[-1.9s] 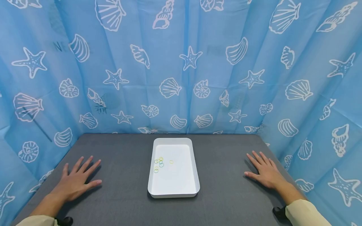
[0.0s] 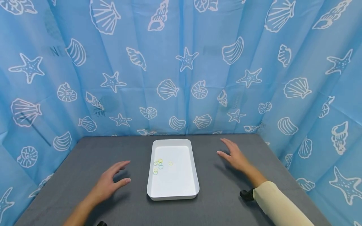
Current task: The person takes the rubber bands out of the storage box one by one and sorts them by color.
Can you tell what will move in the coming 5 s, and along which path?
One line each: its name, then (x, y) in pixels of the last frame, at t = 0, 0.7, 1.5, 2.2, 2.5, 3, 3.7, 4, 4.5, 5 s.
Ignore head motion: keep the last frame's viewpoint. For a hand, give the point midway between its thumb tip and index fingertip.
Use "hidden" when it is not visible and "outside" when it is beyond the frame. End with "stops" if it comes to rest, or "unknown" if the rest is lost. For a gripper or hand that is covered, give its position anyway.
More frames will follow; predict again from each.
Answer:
left hand: (134, 170) (145, 173) (153, 175) (156, 174) stops
right hand: (223, 146) (208, 142) (194, 140) (185, 142) (181, 145) (173, 153) (174, 161) (173, 163) (174, 164) (175, 161)

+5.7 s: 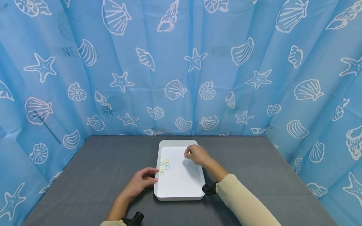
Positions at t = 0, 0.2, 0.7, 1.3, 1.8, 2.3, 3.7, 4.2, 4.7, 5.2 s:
yellow rubber band: (186, 159) (189, 158) (199, 158) (207, 158) (206, 157) (206, 155) stops
right hand: (189, 157) (193, 156) (202, 155) (210, 155) (211, 155) (210, 153) (206, 149) (196, 143) (185, 143) (176, 149)

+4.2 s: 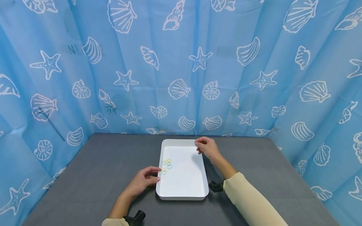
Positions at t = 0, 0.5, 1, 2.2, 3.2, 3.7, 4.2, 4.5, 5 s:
right hand: (199, 143) (188, 143) (179, 149) (174, 166) stops

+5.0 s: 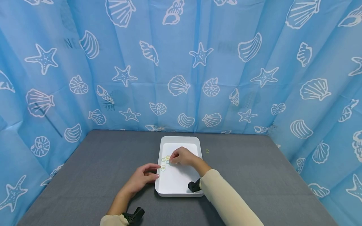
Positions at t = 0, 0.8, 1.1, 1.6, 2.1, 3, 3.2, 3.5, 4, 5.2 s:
blue rubber band: (170, 163) (181, 151) (191, 147) (202, 152) (212, 156) (213, 153) stops
right hand: (175, 162) (184, 149) (194, 145) (206, 148) (216, 154) (216, 151) (216, 151) (216, 151) (216, 147) (191, 138)

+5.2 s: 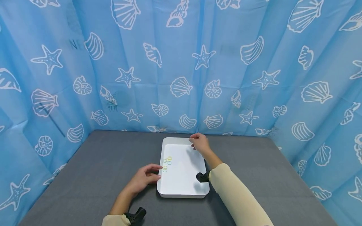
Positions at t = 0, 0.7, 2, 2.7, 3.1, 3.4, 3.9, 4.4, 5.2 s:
yellow rubber band: (170, 158) (170, 158) (170, 158) (171, 160) (171, 159) (171, 159) (174, 157) (184, 150) (204, 151)
right hand: (193, 139) (178, 149) (174, 160) (175, 160) (175, 159) (175, 158) (178, 155) (187, 147) (208, 149)

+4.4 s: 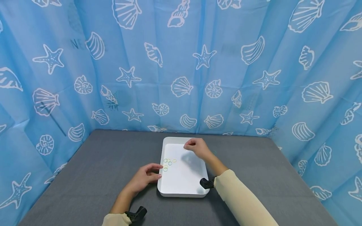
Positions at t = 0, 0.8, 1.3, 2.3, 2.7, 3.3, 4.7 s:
yellow rubber band: (184, 149) (204, 150) (209, 155) stops
right hand: (188, 147) (209, 148) (213, 153) (214, 155) (214, 155) (216, 150) (194, 140)

